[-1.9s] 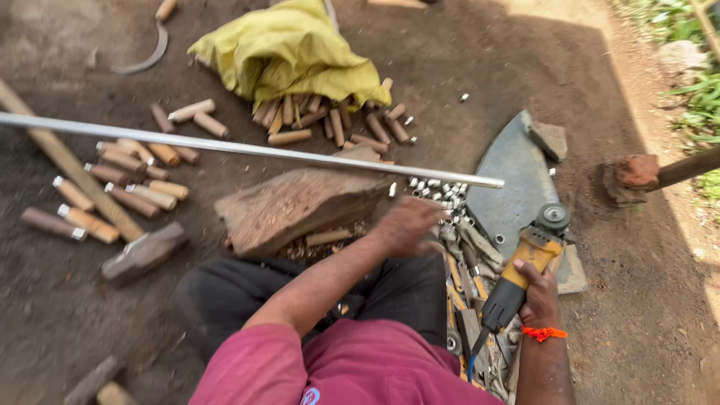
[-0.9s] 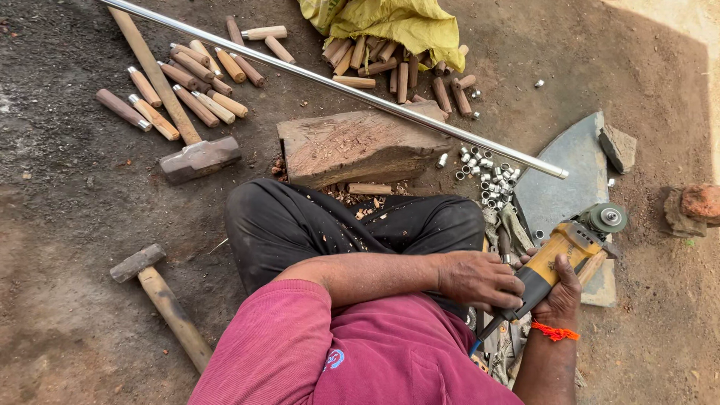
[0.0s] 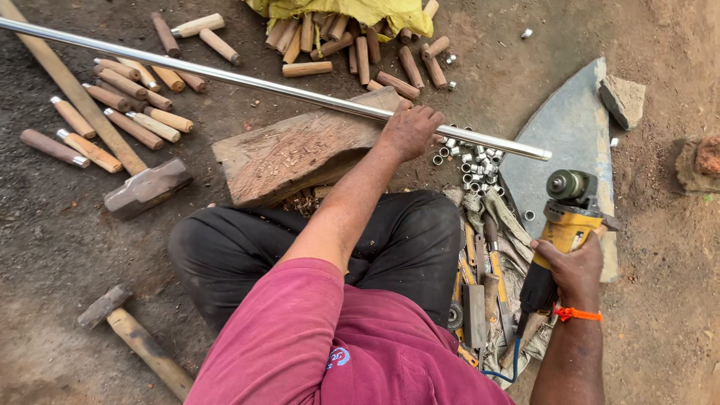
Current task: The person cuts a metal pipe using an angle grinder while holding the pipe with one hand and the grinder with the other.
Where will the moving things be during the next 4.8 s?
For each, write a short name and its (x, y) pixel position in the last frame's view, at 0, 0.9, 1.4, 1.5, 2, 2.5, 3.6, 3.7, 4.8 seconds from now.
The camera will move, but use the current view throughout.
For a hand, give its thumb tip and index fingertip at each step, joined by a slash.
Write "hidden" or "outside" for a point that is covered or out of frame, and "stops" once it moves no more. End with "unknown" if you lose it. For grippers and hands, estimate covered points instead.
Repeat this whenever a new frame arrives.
yellow and black angle grinder: (564, 234) (549, 208) (551, 206) (551, 205) (548, 204) (548, 204) (542, 220) (545, 225) (549, 203)
long shiny metal pipe: (259, 83) (343, 117) (348, 118) (347, 117) stops
left hand: (440, 140)/(438, 121) (426, 146)/(410, 132) (430, 145)/(408, 133) (430, 145)/(408, 133) (428, 144)/(411, 133) (429, 144)/(410, 133) (434, 138)/(416, 124) (431, 143)/(413, 126) (433, 137)/(411, 133)
right hand: (537, 242)/(566, 229) (523, 224)/(553, 213) (526, 222)/(558, 212) (526, 221)/(557, 212) (524, 220)/(558, 210) (523, 221)/(557, 210) (516, 234)/(548, 224) (516, 239)/(546, 226) (522, 220)/(550, 207)

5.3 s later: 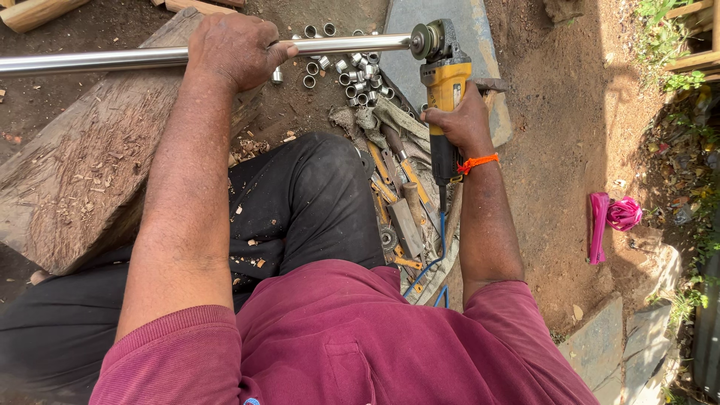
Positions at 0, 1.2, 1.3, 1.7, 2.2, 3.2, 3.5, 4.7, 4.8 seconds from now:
yellow and black angle grinder: (446, 88) (458, 93) (460, 93) (458, 85) (444, 79) (442, 75) (442, 75) (432, 103) (432, 88)
long shiny metal pipe: (135, 57) (1, 48) outside (129, 50) (139, 46) (139, 45) (138, 47) (134, 46) (128, 48)
left hand: (295, 51)/(265, 52) (311, 53)/(282, 43) (310, 53)/(283, 41) (295, 53)/(269, 40) (289, 51)/(263, 37) (293, 49)/(263, 37) (293, 50)/(263, 38) (282, 46)/(264, 28) (282, 49)/(262, 31)
right hand: (423, 115)/(450, 91) (432, 113)/(455, 92) (436, 112)/(458, 90) (436, 112)/(458, 85) (422, 109)/(446, 83) (422, 106)/(449, 80) (420, 106)/(450, 82) (411, 127)/(429, 101) (409, 115)/(430, 90)

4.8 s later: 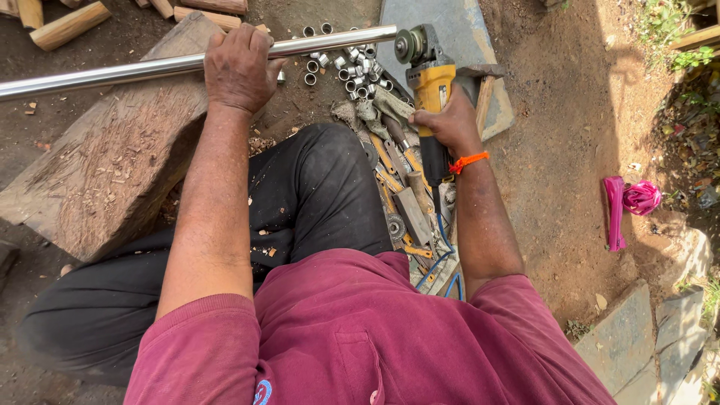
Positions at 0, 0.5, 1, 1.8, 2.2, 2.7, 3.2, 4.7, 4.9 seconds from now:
yellow and black angle grinder: (432, 90) (428, 78) (428, 76) (427, 80) (428, 91) (428, 83) (427, 80) (423, 84) (426, 93)
long shiny metal pipe: (141, 70) (143, 72) (142, 71) (141, 68) (134, 68) (139, 66) (142, 69) (142, 67) (125, 63)

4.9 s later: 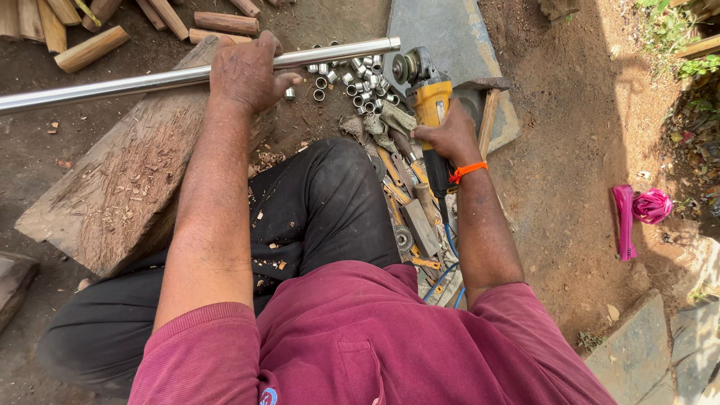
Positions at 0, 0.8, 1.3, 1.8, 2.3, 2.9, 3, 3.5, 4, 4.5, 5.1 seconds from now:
yellow and black angle grinder: (433, 107) (434, 105) (436, 101) (433, 97) (432, 95) (434, 88) (436, 85) (424, 70) (442, 88) (442, 88) (389, 110)
long shiny metal pipe: (146, 82) (158, 84) (146, 84) (33, 85) outside outside outside (95, 84) (167, 82) (176, 80) outside
left hand: (299, 80)/(271, 56) (303, 72)/(279, 67) (305, 75)/(279, 70) (302, 65)/(279, 57) (299, 65)/(284, 61) (304, 65)/(285, 55) (304, 62)/(285, 50) (278, 64)/(259, 45) (306, 78)/(288, 67) (308, 78)/(291, 62) (263, 58)/(262, 59)
right hand: (415, 133)/(441, 109) (416, 130)/(440, 107) (416, 127)/(442, 104) (415, 121)/(443, 97) (411, 117)/(436, 105) (414, 110)/(438, 98) (414, 107)/(442, 93) (404, 100)/(419, 72) (423, 116)/(446, 92) (423, 119)/(449, 92) (376, 118)/(376, 94)

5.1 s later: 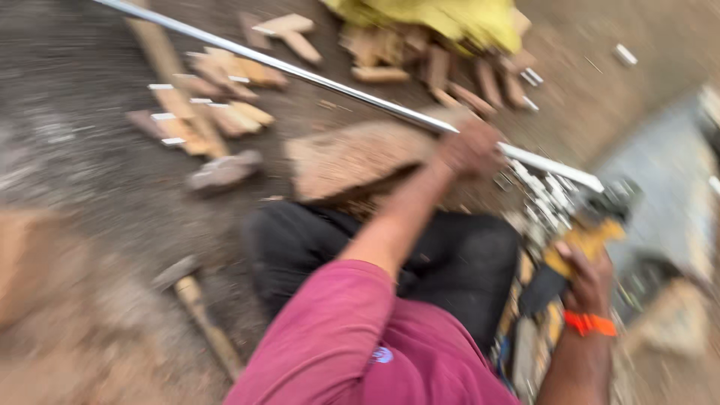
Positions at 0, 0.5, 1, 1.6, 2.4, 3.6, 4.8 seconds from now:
yellow and black angle grinder: (581, 247) (520, 208) (518, 200) (566, 228) (633, 267) (644, 279) (643, 270)
long shiny metal pipe: (321, 80) (248, 48) (219, 45) (272, 59) (295, 68) (439, 151) (440, 152)
left hand: (496, 154)/(494, 154) (460, 172)/(461, 155) (456, 177)/(465, 158) (465, 164)/(472, 143) (473, 163)/(480, 142) (531, 196)/(522, 178) (531, 197)/(526, 182)
right hand: (564, 246)/(575, 229) (517, 214)/(507, 192) (485, 189)/(475, 168) (541, 225)/(544, 210) (556, 226)/(576, 217) (607, 289)/(650, 285) (609, 281)/(648, 277)

